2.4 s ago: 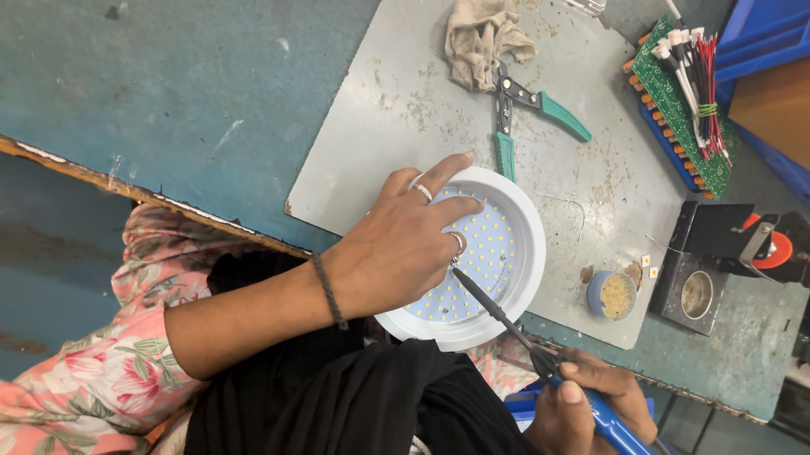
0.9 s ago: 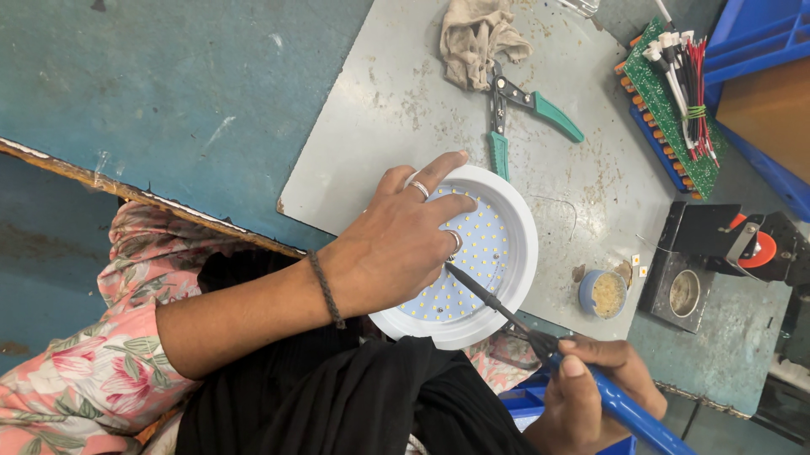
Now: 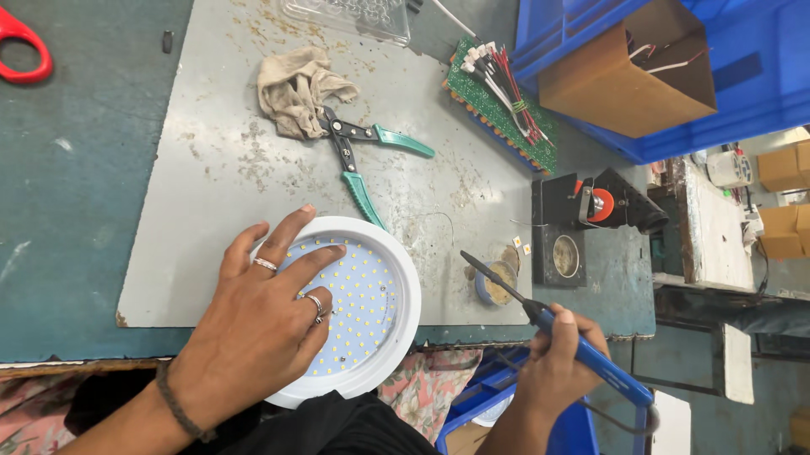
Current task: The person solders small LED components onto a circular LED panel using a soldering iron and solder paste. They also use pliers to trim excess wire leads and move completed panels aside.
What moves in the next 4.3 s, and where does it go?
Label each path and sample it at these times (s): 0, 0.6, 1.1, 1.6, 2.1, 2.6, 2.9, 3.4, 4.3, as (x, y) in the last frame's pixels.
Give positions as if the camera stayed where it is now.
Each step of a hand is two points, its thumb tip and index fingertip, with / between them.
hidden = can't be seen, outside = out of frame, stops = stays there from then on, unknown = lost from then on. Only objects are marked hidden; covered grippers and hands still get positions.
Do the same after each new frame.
blue soldering iron: (547, 318) (540, 309) (544, 307) (539, 300) (565, 323) (471, 365) (472, 358) (474, 365) (477, 365)
round white LED panel: (327, 312) (328, 313) (329, 314) (329, 315) (342, 308) (353, 297) stops
right hand: (568, 316)/(557, 314) (554, 301)/(545, 300) (558, 297)/(549, 299) (554, 290)/(545, 291) (591, 323)/(573, 322) (494, 349)/(500, 351) (490, 349)/(482, 354) (495, 346)/(501, 349) (499, 346)/(494, 355)

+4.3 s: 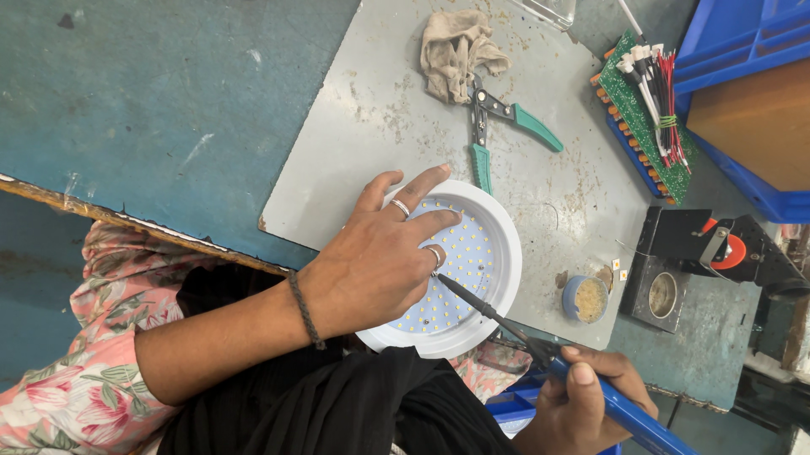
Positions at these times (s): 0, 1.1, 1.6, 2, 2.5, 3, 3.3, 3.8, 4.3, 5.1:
round white LED panel: (433, 269) (435, 263) outside hidden outside outside outside outside hidden hidden
round white LED panel: hidden hidden hidden hidden hidden hidden outside (576, 310) (442, 280) (378, 262)
beige cloth rag: (458, 53) (458, 53) (458, 53) (458, 53) (458, 53) (458, 53) (458, 53) (458, 53) (477, 28) (447, 244)
left hand: (423, 273)/(422, 269) (443, 224)/(452, 172) outside unknown

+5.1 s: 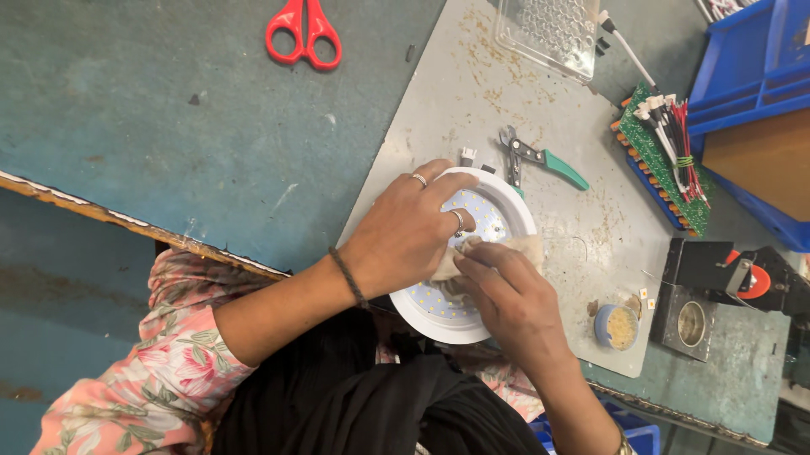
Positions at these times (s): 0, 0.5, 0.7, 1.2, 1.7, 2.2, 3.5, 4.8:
round white LED panel: (453, 255) (460, 281) (465, 284) (474, 276) (479, 274) (484, 275) (468, 275) (484, 275)
beige cloth rag: (487, 259) (464, 290) (474, 286) (592, 113) (601, 131) stops
left hand: (448, 238)/(465, 226) (450, 255)/(466, 249) (451, 253)/(467, 249) (444, 273)/(463, 274) (480, 274)/(471, 263) (482, 275)/(472, 261) (463, 277)/(453, 268) (457, 272)/(450, 262)
right hand: (467, 285)/(466, 261) (475, 282)/(479, 281) (494, 276)/(492, 284) (598, 212)/(618, 205) (495, 294)/(500, 272) (491, 292)/(498, 273) (489, 283)/(479, 273) (515, 282)/(532, 243)

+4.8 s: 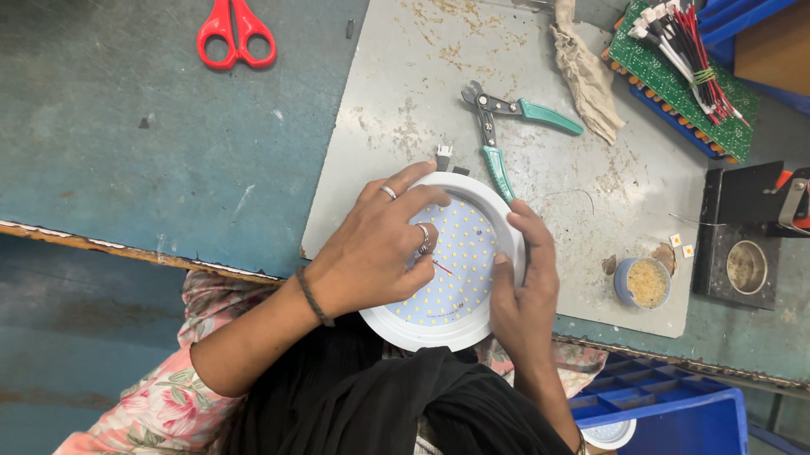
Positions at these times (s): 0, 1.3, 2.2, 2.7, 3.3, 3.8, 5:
round white LED panel: (435, 262) (440, 266) (457, 263) (455, 262) (460, 255) (457, 259) (446, 257)
green-handled pliers: (505, 128) (505, 128) (505, 128) (505, 128) (505, 128) (505, 128) (622, 194)
left hand: (426, 259)/(420, 250) (433, 249)/(424, 242) (451, 284)/(456, 278) (455, 284)/(461, 276) (457, 270)/(453, 270) (458, 265)/(461, 261) (450, 262)/(445, 248)
right hand: (502, 259)/(510, 216) (469, 314)/(540, 271) (525, 281)/(537, 199) (511, 296)/(564, 226) (530, 263)/(544, 178) (542, 241)/(563, 167) (606, 245)/(605, 144)

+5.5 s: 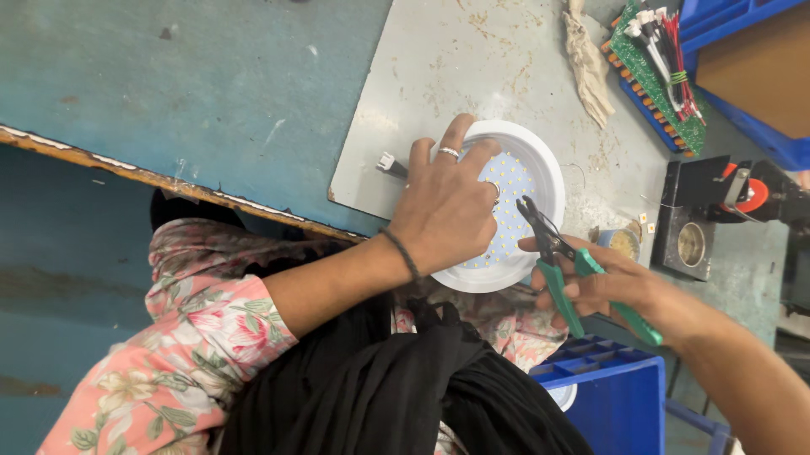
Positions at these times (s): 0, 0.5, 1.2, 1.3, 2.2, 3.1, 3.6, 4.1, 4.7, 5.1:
round white LED panel: (483, 206) (489, 212) (482, 206) (482, 206) (482, 206) (484, 213) (499, 217) (493, 214) (501, 218) (500, 215)
green-handled pliers: (563, 260) (549, 264) (544, 266) (544, 266) (543, 268) (579, 116) (565, 95) stops
left hand: (480, 216)/(476, 207) (492, 216)/(486, 215) (486, 210)/(479, 215) (485, 211)/(479, 217) (487, 206)/(481, 210) (493, 217)/(490, 216) (492, 222)/(483, 218) (495, 226)/(489, 214) (492, 217)/(491, 209) (496, 217)/(507, 213)
right hand: (578, 291)/(532, 246) (568, 291)/(517, 261) (559, 298)/(510, 262) (559, 298)/(511, 262) (553, 304)/(526, 273) (559, 144)/(578, 76) (545, 212)/(595, 170) (545, 218)/(575, 179) (571, 215)/(607, 176) (668, 289)/(722, 279)

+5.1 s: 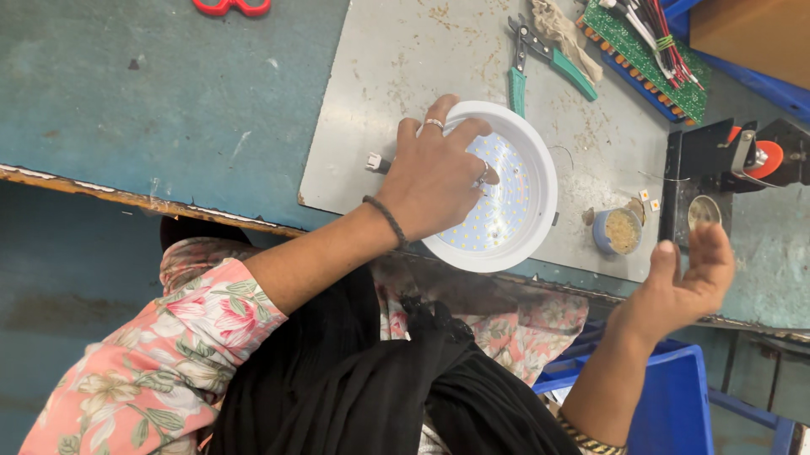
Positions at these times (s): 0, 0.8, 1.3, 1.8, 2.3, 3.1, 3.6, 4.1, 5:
round white LED panel: (476, 187) (480, 197) (474, 197) (475, 193) (474, 192) (475, 192) (475, 194) (476, 195) (481, 208)
small blue tin of solder paste: (616, 231) (616, 231) (575, 240) (523, 228) (520, 228) (520, 230) (517, 230) (553, 231) (641, 234)
left hand: (472, 189)/(483, 184) (474, 201)/(468, 197) (473, 203)/(468, 191) (469, 196)/(467, 195) (470, 195)/(467, 194) (476, 201)/(470, 190) (476, 199)/(468, 192) (475, 201)/(471, 193) (477, 201)/(475, 197)
right hand: (659, 247)/(710, 227) (590, 257)/(698, 231) (549, 250)/(678, 199) (507, 246)/(593, 164) (503, 243)/(589, 162) (508, 247)/(596, 168) (503, 245)/(590, 169) (535, 245)/(647, 179) (612, 246)/(730, 223)

